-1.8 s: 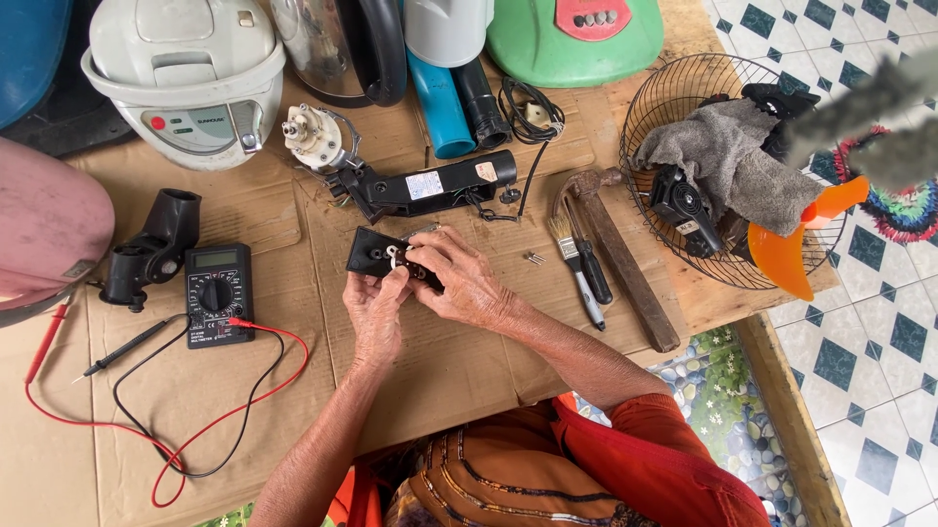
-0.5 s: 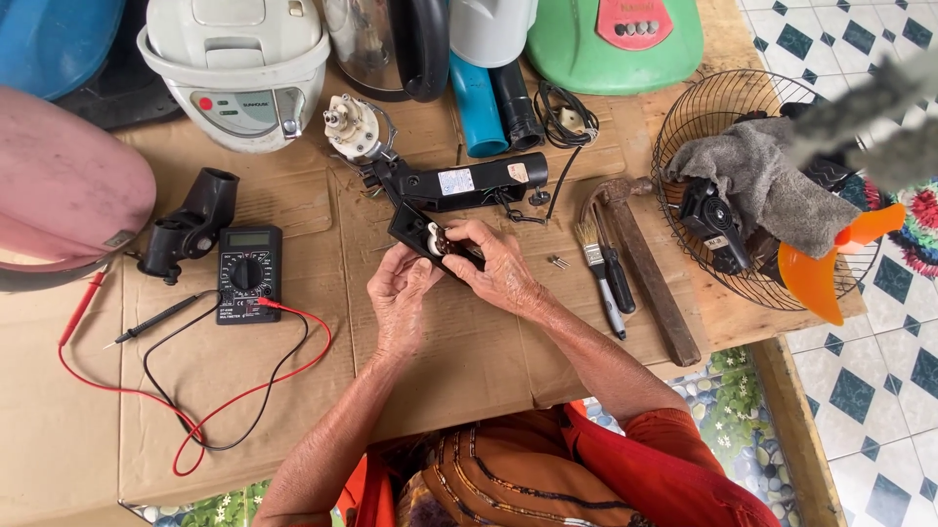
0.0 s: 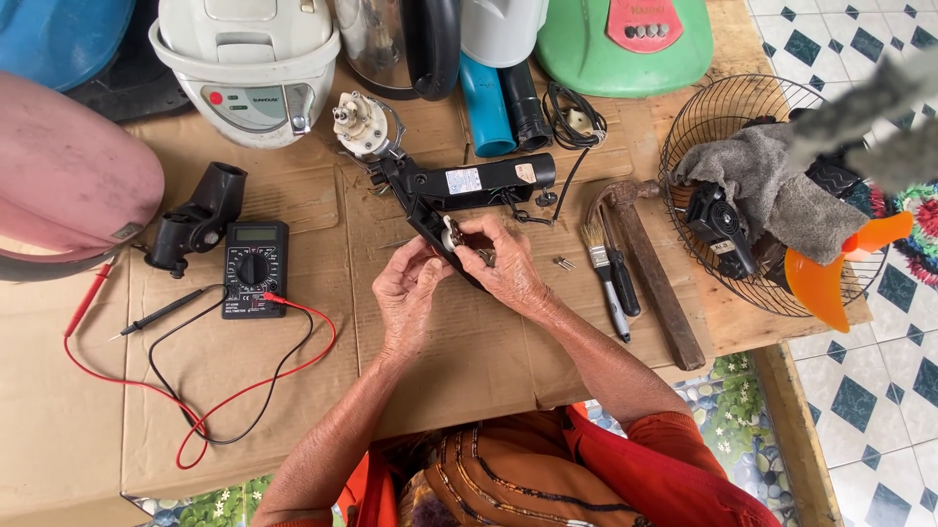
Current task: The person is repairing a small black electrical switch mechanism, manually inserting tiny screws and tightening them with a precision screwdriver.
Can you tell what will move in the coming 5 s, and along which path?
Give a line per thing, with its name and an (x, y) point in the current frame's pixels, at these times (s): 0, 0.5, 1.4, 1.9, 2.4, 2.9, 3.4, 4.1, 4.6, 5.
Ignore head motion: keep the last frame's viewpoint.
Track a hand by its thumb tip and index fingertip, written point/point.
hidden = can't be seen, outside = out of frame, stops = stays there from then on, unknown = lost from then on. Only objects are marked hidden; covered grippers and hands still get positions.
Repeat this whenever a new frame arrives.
small brown and white rotary switch: (454, 234) (450, 234) (445, 240) (448, 237) (450, 232) (454, 237) (452, 241) (439, 252) stops
left hand: (437, 259)/(428, 236) (440, 258)/(431, 245) (434, 255)/(424, 244) (436, 255)/(427, 245) (437, 254)/(428, 245) (442, 255)/(430, 242) (439, 257)/(427, 240) (416, 250)/(409, 245) (416, 246)/(405, 246) (415, 247)/(401, 243)
right hand: (456, 250)/(460, 228) (455, 256)/(459, 228) (438, 265)/(448, 230) (447, 252)/(447, 228) (453, 242)/(453, 225) (448, 246)/(457, 228) (446, 249)/(452, 233) (442, 260)/(437, 244) stops

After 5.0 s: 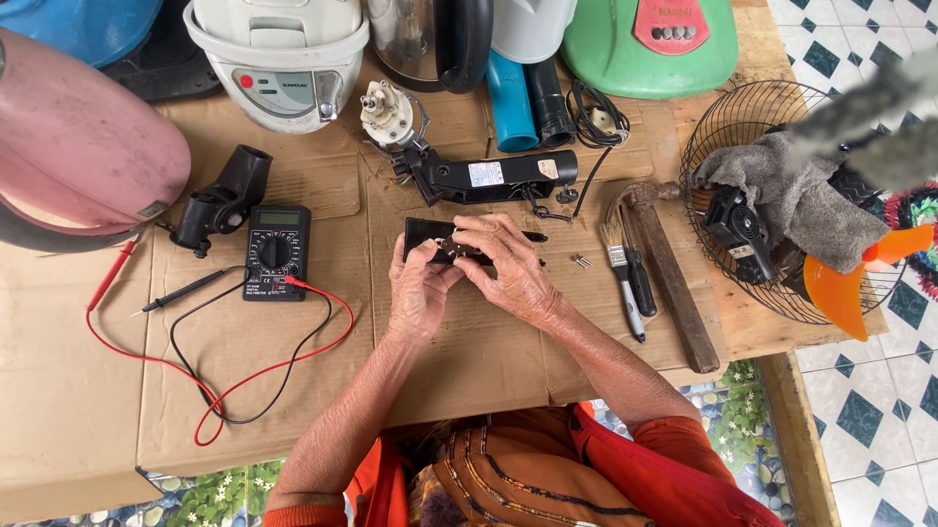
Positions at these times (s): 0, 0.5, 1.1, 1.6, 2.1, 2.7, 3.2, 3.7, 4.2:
black plastic forked switch cover: (441, 237) (441, 238) (442, 237) (442, 237) (447, 238) (466, 242) (485, 254) (458, 242) (456, 242)
left hand: (432, 239)/(417, 235) (437, 245)/(422, 239) (434, 246)/(418, 237) (433, 249)/(420, 237) (453, 255)/(432, 241) (448, 254)/(431, 240) (449, 259)/(434, 233) (459, 257)/(434, 240) (465, 258)/(437, 246)
right hand: (456, 255)/(453, 236) (456, 255)/(455, 234) (455, 254)/(448, 230) (454, 258)/(450, 233) (460, 259)/(451, 232) (455, 288)/(448, 252) (519, 303)/(509, 302) (463, 276)/(465, 238) (464, 268)/(464, 239)

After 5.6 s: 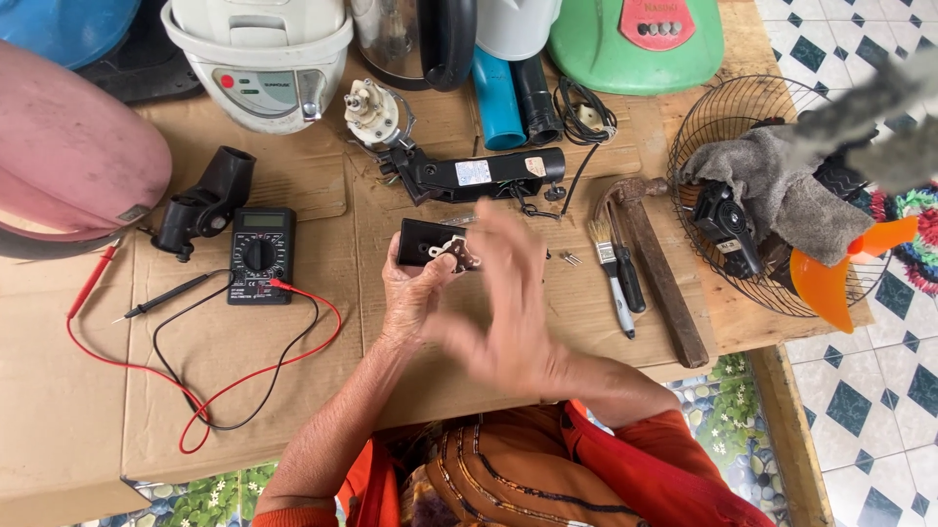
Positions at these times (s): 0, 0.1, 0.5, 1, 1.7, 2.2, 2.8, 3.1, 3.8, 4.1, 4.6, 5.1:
black plastic forked switch cover: (447, 244) (465, 246) (453, 241) (416, 217) (397, 218) (385, 213) (396, 213) (408, 216) (417, 224) (420, 225) (406, 221) (411, 222)
small brown and white rotary switch: (454, 253) (451, 251) (442, 244) (405, 222) (388, 224) (374, 220) (385, 219) (397, 221) (407, 231) (411, 233) (396, 228) (399, 229)
slim clear-handled screwdriver: (456, 221) (456, 221) (456, 221) (456, 221) (443, 224) (436, 226) (469, 281) stops
left hand: (452, 257)/(421, 242) (453, 254)/(420, 237) (435, 253)/(406, 238) (397, 233)/(368, 210) (385, 229)/(349, 220) (367, 230)/(331, 219) (379, 227)/(342, 216) (392, 230)/(360, 222) (405, 235)/(366, 222) (410, 239)/(368, 225) (393, 230)/(358, 226) (394, 233)/(360, 226)
right hand: (419, 324)/(464, 225) (413, 370)/(448, 276) (529, 364)/(528, 336) (547, 313)/(521, 257) (508, 237)/(506, 235) (467, 225)/(470, 224) (505, 294)/(506, 281) (516, 252)/(513, 245) (511, 235)/(507, 228) (515, 234)/(513, 229) (509, 242)/(512, 240) (504, 239)/(498, 235)

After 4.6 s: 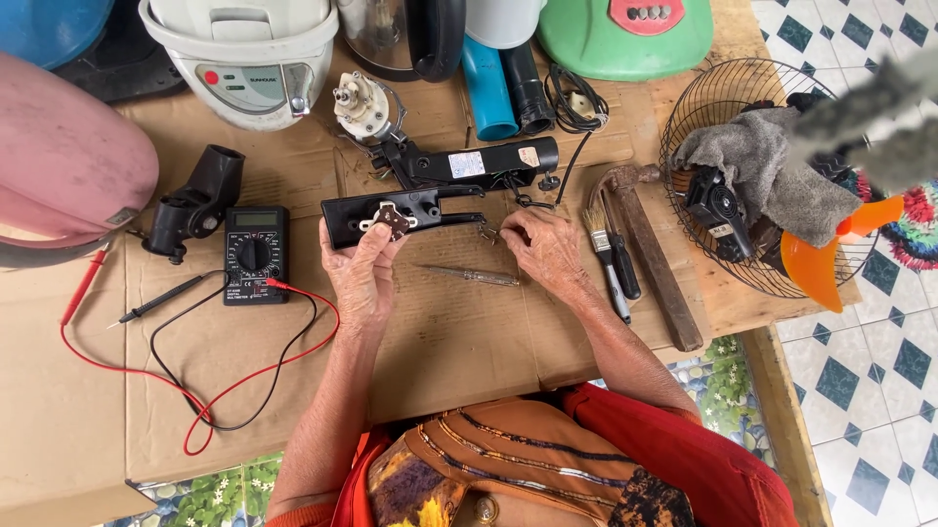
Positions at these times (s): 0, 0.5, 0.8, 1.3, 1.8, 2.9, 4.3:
right hand: (504, 232)/(507, 230) (498, 229)/(492, 225) (501, 234)/(483, 233) (508, 228)/(488, 227) (512, 228)/(492, 225) (497, 226)/(494, 222) (509, 251)/(516, 250)

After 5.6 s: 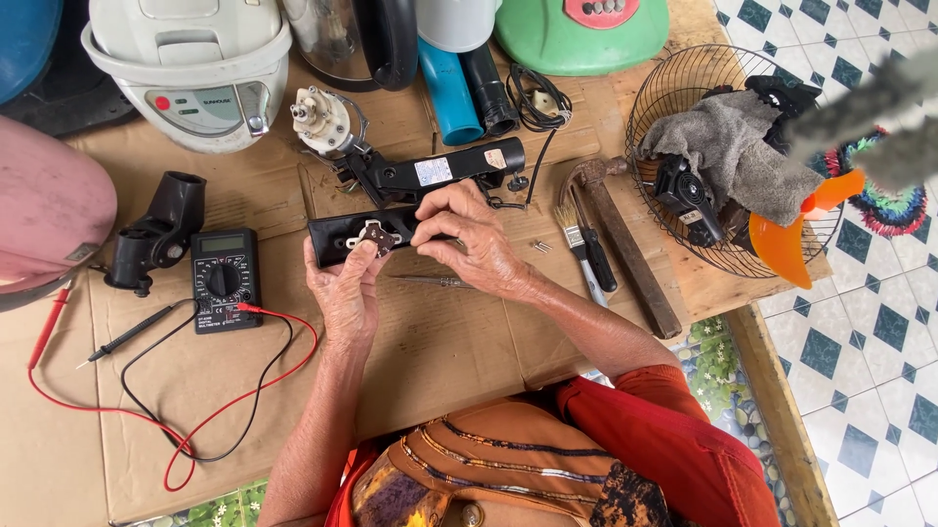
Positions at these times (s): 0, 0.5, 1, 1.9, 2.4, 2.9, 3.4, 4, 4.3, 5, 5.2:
tiny metal screw: hidden hidden (409, 243) (392, 247) (388, 251) (390, 251) (395, 249) (392, 252) hidden hidden hidden
right hand: (416, 244)/(414, 239) (401, 249)/(402, 243) (414, 241)/(413, 234) (401, 246)/(400, 243) (390, 247)/(392, 244) (389, 251)/(393, 247) (392, 246)/(400, 242) (387, 248)/(400, 243) (385, 249)/(391, 244) (396, 245)/(386, 245) (393, 243)/(383, 243)

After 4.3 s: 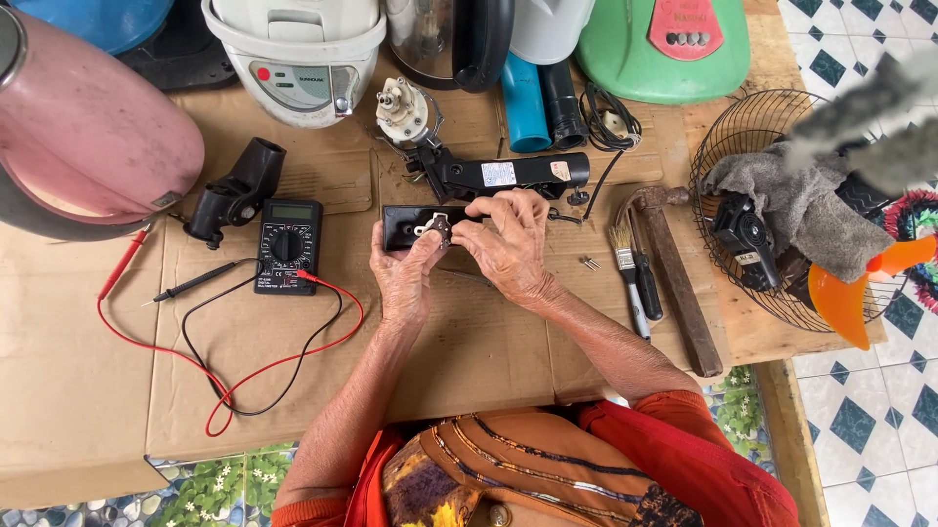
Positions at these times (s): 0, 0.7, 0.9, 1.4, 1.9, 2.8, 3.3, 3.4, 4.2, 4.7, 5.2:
black plastic forked switch cover: (443, 225) (444, 223) (443, 224) (438, 219) (429, 215) (426, 218) stops
small brown and white rotary switch: (437, 228) (435, 224) (433, 226) (423, 220) (416, 218) (416, 219) (411, 219) (411, 221) (417, 223) stops
slim clear-handled screwdriver: (471, 274) (471, 274) (471, 274) (471, 274) (493, 279) (487, 288) (482, 288) (486, 288) (483, 237) stops
left hand: (439, 234)/(407, 222) (432, 228)/(403, 223) (429, 229)/(403, 223) (418, 224)/(389, 220) (412, 219)/(383, 216) (412, 221)/(382, 218) (408, 220)/(377, 219) (408, 221)/(377, 219) (417, 226)/(386, 221) stops
right hand: (449, 234)/(456, 230) (461, 232)/(451, 230) (458, 230)/(449, 228) (520, 222)/(511, 210) (527, 298)/(528, 280) (485, 299)/(475, 287) (478, 296)/(468, 281) (480, 294)/(473, 278) (493, 241)/(511, 231) stops

